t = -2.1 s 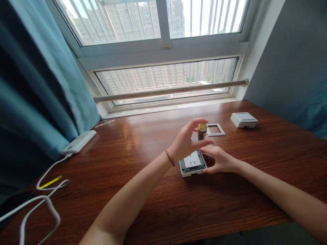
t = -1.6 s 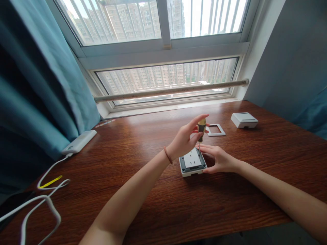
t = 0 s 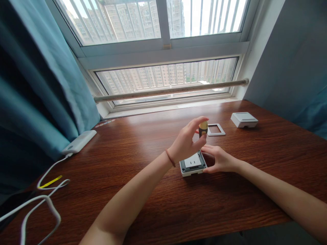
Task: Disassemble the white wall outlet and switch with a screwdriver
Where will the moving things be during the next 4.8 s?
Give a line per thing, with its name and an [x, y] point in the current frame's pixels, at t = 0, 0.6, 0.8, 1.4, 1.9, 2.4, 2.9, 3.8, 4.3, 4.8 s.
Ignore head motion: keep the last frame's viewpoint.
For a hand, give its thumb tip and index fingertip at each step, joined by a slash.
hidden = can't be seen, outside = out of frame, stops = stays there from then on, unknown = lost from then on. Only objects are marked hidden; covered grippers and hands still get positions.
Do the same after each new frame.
yellow and black screwdriver: [202, 135] [201, 134] [205, 135] [198, 134] [202, 136] [198, 135] [206, 138] [191, 123] [215, 143] [231, 127]
white wall outlet box: [193, 163] [193, 162] [193, 163] [193, 161] [193, 162] [192, 161] [193, 163] [191, 161] [189, 153] [193, 160]
left hand: [207, 137]/[209, 122] [208, 134]/[208, 118] [209, 138]/[215, 119] [208, 135]/[203, 121] [209, 137]/[211, 125] [207, 134]/[206, 122] [212, 139]/[219, 122] [196, 126]/[196, 113] [226, 167]/[230, 171] [190, 178]/[195, 155]
right hand: [204, 172]/[195, 152] [205, 172]/[195, 148] [204, 172]/[195, 151] [204, 172]/[196, 147] [204, 172]/[196, 149] [205, 172]/[195, 147] [204, 171]/[195, 151] [206, 174]/[195, 146] [212, 141]/[208, 150] [229, 130]/[228, 127]

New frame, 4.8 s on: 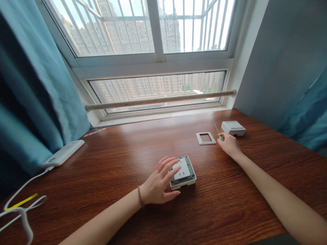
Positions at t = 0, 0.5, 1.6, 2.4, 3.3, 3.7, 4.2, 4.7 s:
yellow and black screwdriver: [221, 136] [221, 139] hidden [221, 144] stops
white square cover frame: [206, 138] [206, 138] [204, 139] [175, 165] [177, 168] stops
left hand: [179, 191]/[183, 167] [177, 188]/[178, 158] [179, 186]/[178, 160] [177, 180]/[169, 151] [177, 185]/[172, 154] [179, 188]/[175, 157] [178, 189]/[175, 157] [177, 183]/[175, 157]
right hand: [219, 139]/[218, 136] [220, 141]/[220, 141] [210, 143]/[209, 144] [189, 173]/[185, 174] [190, 183]/[186, 155] stops

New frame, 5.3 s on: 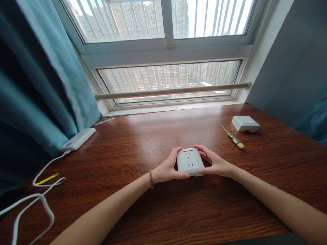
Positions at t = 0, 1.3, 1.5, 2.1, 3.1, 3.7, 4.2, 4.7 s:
left hand: [188, 179]/[184, 150] [191, 181]/[185, 153] [190, 182]/[187, 153] [189, 181]/[185, 152] [190, 183]/[186, 153] [189, 184]/[184, 147] [186, 183]/[181, 146] [186, 178]/[180, 145]
right hand: [200, 175]/[194, 147] [200, 179]/[193, 149] [200, 180]/[193, 149] [200, 180]/[193, 150] [201, 182]/[192, 150] [203, 184]/[193, 148] [215, 137]/[215, 132] [204, 183]/[199, 140]

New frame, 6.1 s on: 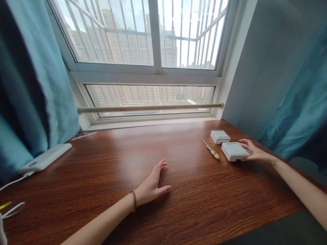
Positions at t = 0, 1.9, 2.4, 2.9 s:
right hand: [243, 159]/[239, 141] [213, 138]/[228, 124] unknown

